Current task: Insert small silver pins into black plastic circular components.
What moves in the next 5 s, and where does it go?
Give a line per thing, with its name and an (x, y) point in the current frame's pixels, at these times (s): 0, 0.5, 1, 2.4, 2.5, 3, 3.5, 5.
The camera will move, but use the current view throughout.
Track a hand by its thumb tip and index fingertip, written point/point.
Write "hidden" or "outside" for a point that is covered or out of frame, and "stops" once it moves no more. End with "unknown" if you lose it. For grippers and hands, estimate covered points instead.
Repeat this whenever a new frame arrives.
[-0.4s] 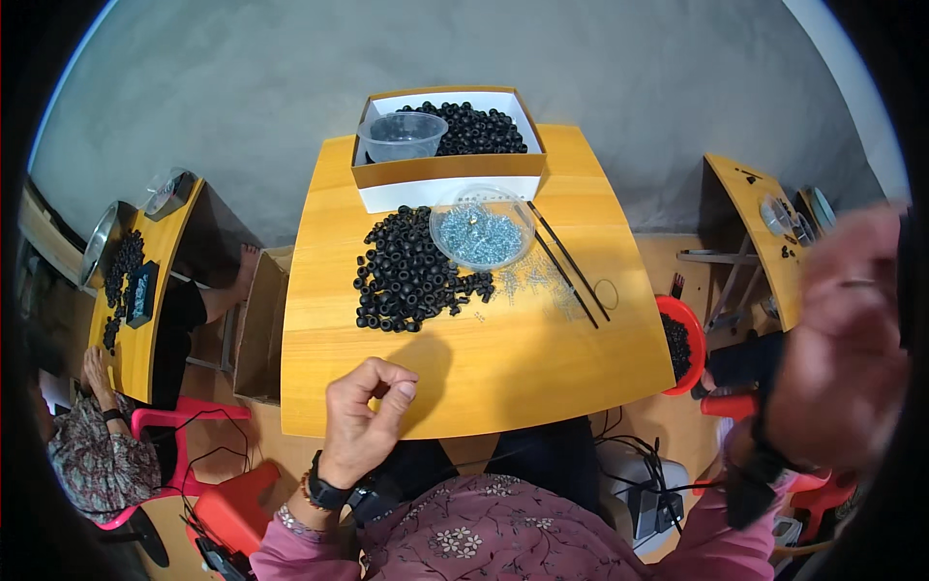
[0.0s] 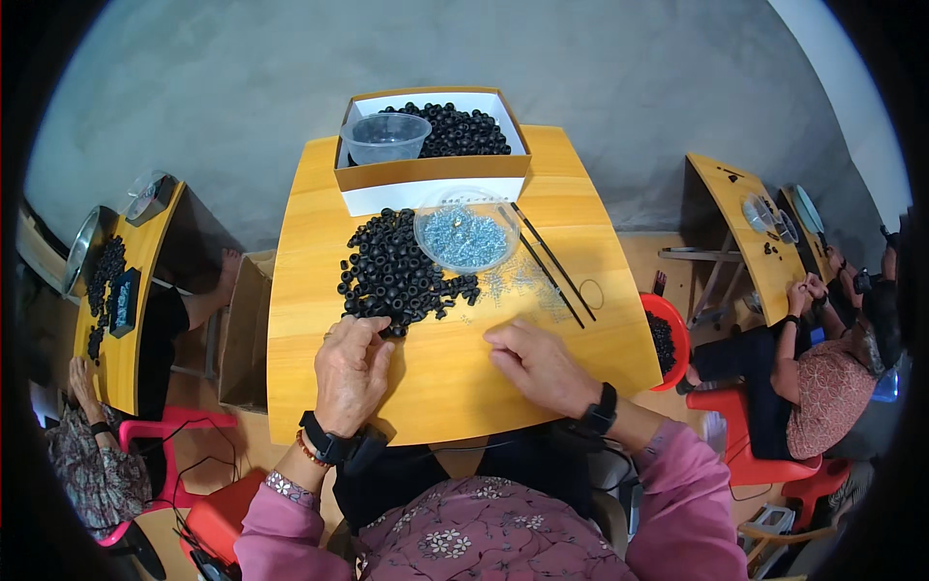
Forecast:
black round plastic component: (398, 331) (393, 332) (399, 338) (441, 384) (434, 384) (424, 373) stops
left hand: (381, 346)/(383, 326) (387, 344)/(386, 326) (388, 347)/(386, 336) (442, 388)/(438, 383) (433, 385)/(430, 380) (424, 375)/(421, 367) stops
right hand: (496, 355)/(492, 338) (465, 325)/(471, 322) (472, 376)/(473, 372) (458, 385)/(445, 375) (452, 385)/(438, 371) (452, 392)/(434, 370) (492, 316)/(487, 303) (478, 350)/(474, 340)

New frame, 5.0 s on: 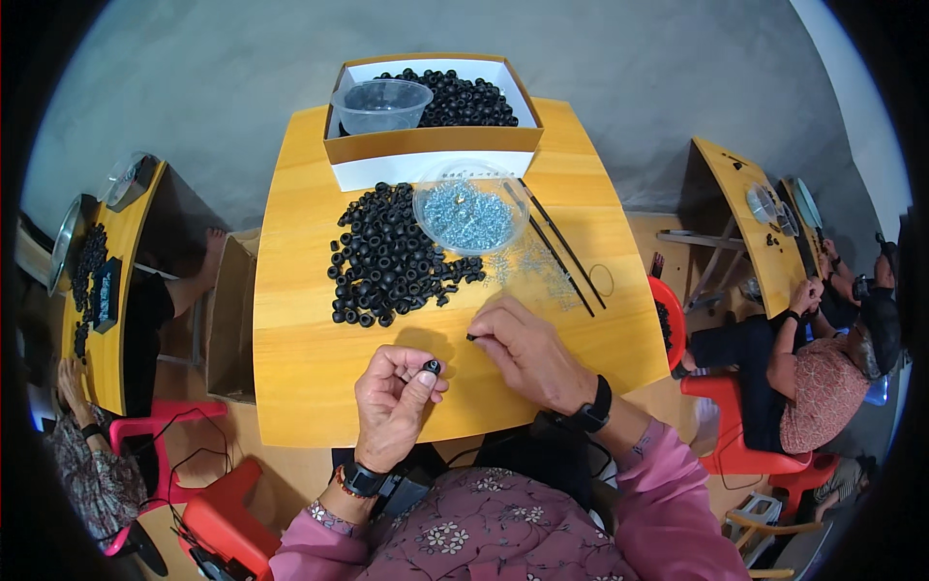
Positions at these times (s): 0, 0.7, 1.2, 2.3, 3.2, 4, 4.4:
small black plastic insert: (470, 337) (441, 362) (440, 364) hidden hidden hidden hidden
right hand: (484, 341)/(481, 330) (453, 369)/(446, 351) (450, 374)/(441, 356) (451, 372)/(427, 363) (445, 372)/(418, 357) (433, 394)/(430, 348) (437, 389)/(443, 353)

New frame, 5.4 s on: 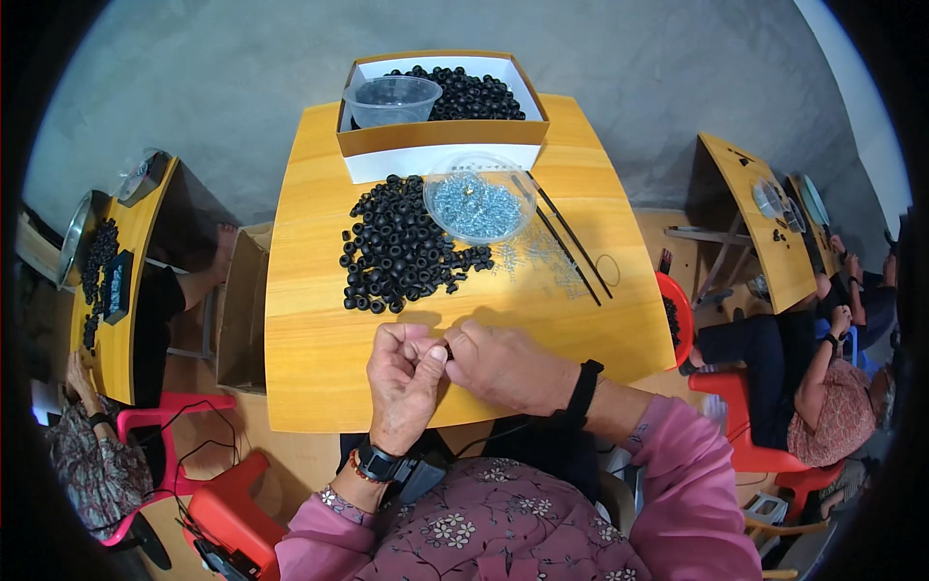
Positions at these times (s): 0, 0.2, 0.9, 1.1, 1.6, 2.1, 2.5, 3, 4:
left hand: (440, 347)/(427, 334) (439, 348)/(441, 345) (446, 351)/(448, 361) (437, 341)/(443, 342) (439, 350)/(442, 347) (434, 352)/(434, 350) (426, 349)/(428, 350) (428, 351)/(434, 348) (433, 349)/(438, 348)
right hand: (451, 373)/(454, 344) (454, 373)/(453, 337) (458, 375)/(461, 354) (448, 365)/(455, 336) (449, 375)/(450, 344) (452, 378)/(452, 344) (451, 370)/(442, 337) (457, 350)/(450, 344) (467, 357)/(456, 350)

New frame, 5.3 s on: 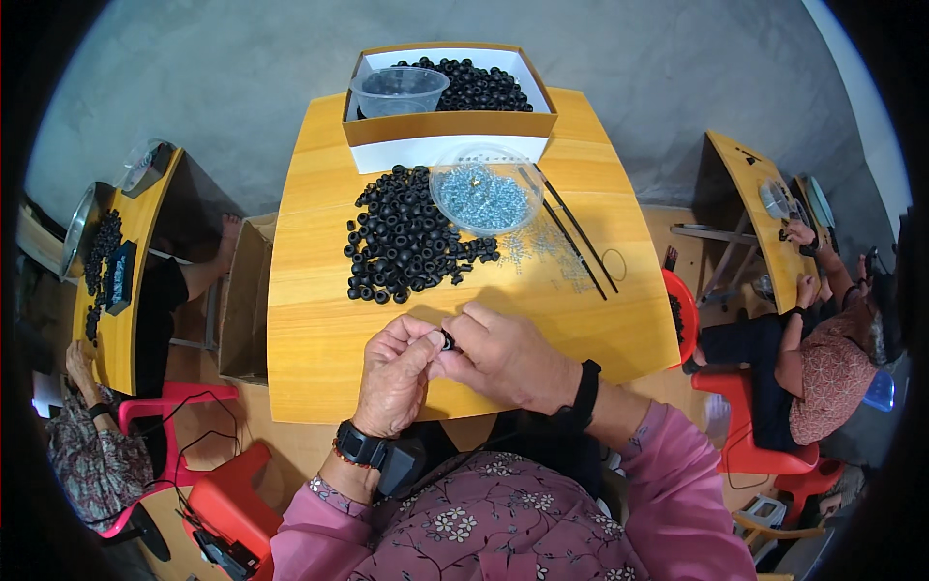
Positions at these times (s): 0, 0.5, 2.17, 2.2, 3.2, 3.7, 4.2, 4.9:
black round plastic component: (446, 340) (453, 345) (459, 354) (459, 353) (455, 350) (443, 348) stops
left hand: (432, 334)/(433, 333) (441, 341)/(432, 335) (447, 344)/(456, 351) (447, 345)/(455, 351) (443, 341)/(451, 343) (428, 339)/(442, 339) (439, 340)/(445, 338) (432, 333)/(441, 346)
right hand: (443, 366)/(451, 339) (453, 363)/(468, 345) (459, 371)/(474, 350) (458, 373)/(474, 351) (450, 367)/(462, 349) (446, 365)/(458, 347) (456, 360)/(472, 349) (450, 357)/(460, 342)

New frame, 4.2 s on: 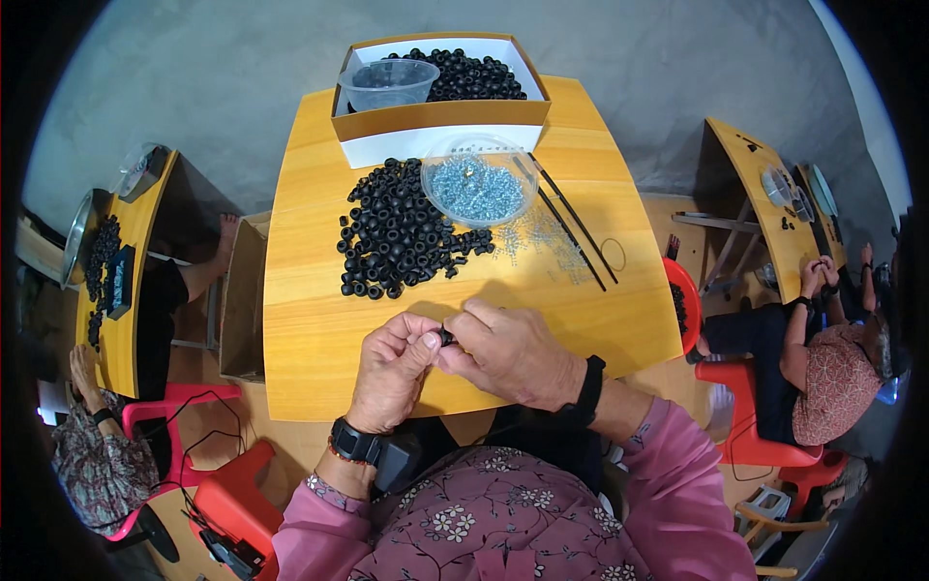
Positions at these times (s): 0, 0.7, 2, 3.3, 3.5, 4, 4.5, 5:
black round plastic component: hidden (346, 290) (346, 290) (346, 290) (347, 289) (350, 288) (396, 293) (440, 324)
small black plastic insert: hidden hidden hidden hidden hidden (489, 250) (492, 251) (477, 314)
left hand: (432, 335)/(439, 332) (425, 328)/(435, 341) (428, 329)/(442, 339) (214, 308)/(195, 313) (344, 299)/(342, 279) (348, 299)/(342, 290) (391, 306)/(386, 294) (438, 331)/(426, 321)
right hand: (450, 355)/(466, 343) (443, 352)/(453, 337) (446, 356)/(450, 333) (474, 349)/(477, 336) (492, 317)/(494, 301) (496, 257)/(504, 244) (500, 257)/(508, 256) (486, 327)/(494, 317)

